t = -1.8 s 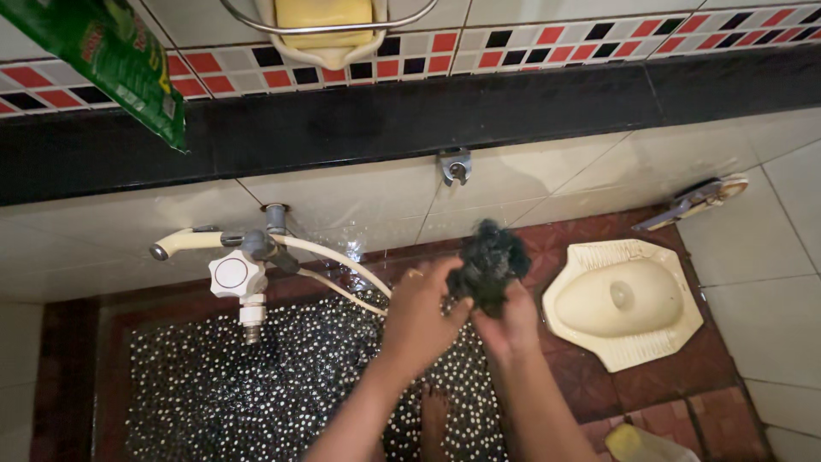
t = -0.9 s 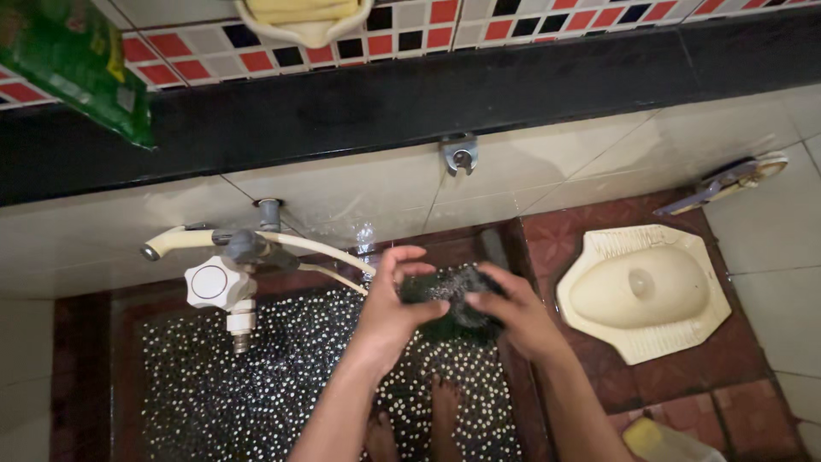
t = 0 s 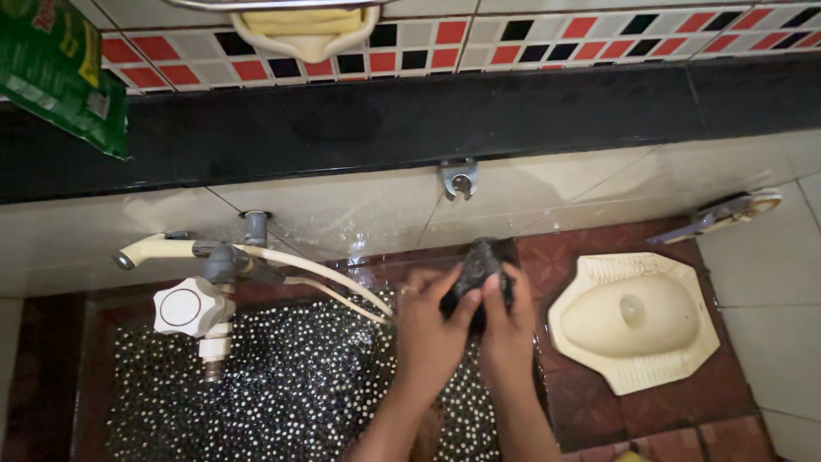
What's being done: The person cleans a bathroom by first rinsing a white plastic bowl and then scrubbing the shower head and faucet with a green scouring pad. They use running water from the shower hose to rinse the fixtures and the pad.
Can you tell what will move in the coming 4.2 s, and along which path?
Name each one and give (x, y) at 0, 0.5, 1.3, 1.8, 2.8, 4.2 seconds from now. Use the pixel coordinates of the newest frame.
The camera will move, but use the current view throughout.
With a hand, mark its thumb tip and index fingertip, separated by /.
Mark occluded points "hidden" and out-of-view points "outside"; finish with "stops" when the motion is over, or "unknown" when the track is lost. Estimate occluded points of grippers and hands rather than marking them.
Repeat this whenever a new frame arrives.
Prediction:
dark green scouring pad with steel wool: (480, 280) (484, 172) (472, 166) (492, 175) (470, 181) (461, 165)
left hand: (474, 294)/(457, 270) (442, 323)/(424, 307) (407, 177)/(433, 120) (394, 186)/(441, 121) (387, 192)/(435, 120) (385, 211)/(428, 116)
right hand: (492, 277)/(491, 263) (455, 177)/(471, 162) (455, 174)/(463, 162) (470, 178)/(481, 163) (441, 188)/(442, 167) (436, 170)/(452, 160)

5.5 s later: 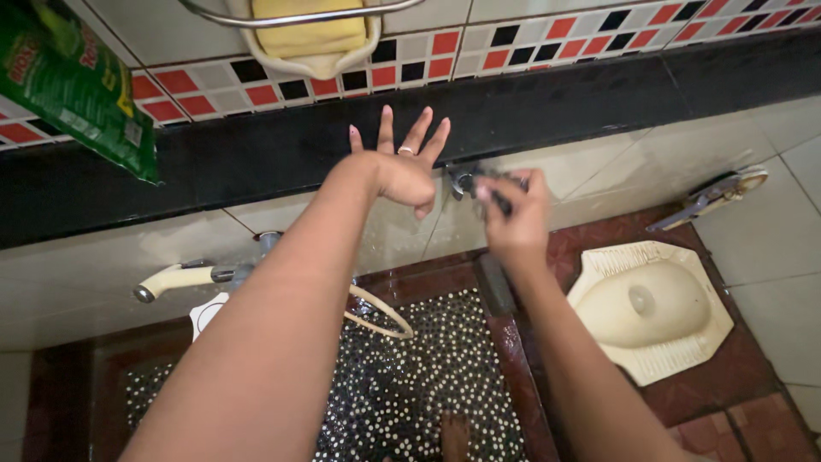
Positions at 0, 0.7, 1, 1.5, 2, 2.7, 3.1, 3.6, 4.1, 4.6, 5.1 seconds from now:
dark green scouring pad with steel wool: (500, 193) (498, 200) (504, 183) (487, 167) (471, 166) (513, 222) (477, 210) (475, 210) (435, 226) (437, 224) (437, 216)
right hand: (479, 184)/(481, 171) (473, 194)/(474, 182) (489, 174)/(501, 167) (464, 168)/(473, 160) (454, 181)/(459, 170) (499, 191)/(502, 187) (486, 171)/(488, 179) (483, 179)/(478, 190) (459, 210)/(440, 200) (477, 203)/(442, 190) (482, 186)/(449, 176)

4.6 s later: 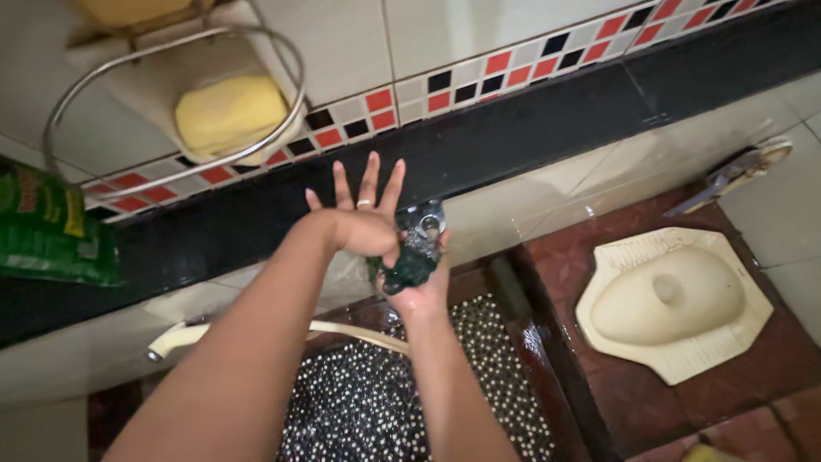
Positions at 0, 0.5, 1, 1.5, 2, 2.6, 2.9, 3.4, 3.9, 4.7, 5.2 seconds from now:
dark green scouring pad with steel wool: (412, 259) (409, 253) (428, 264) (464, 249) (448, 223) (446, 274) (422, 268) (409, 277) (428, 275) (441, 227) (447, 227)
right hand: (450, 231)/(411, 225) (451, 216)/(415, 211) (443, 204)/(429, 212) (473, 233)/(471, 228) (433, 233)/(432, 217) (456, 244)/(457, 239) (427, 247)/(432, 240) (435, 245)/(427, 243) (440, 257)/(445, 245) (430, 225)/(438, 212) (426, 225)/(438, 211)

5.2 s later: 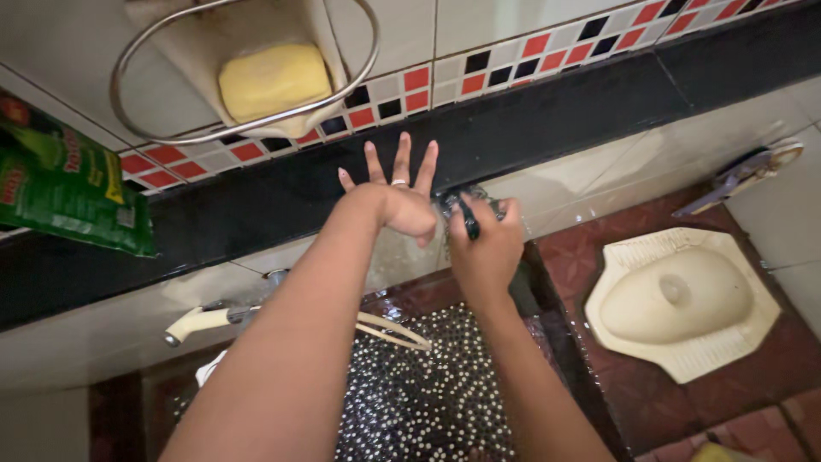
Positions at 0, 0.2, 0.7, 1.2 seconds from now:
dark green scouring pad with steel wool: (472, 212) (457, 205) (457, 211) (447, 208)
right hand: (452, 209)/(464, 195) (437, 220)/(449, 201) (439, 222)/(451, 204) (425, 240)/(435, 225)

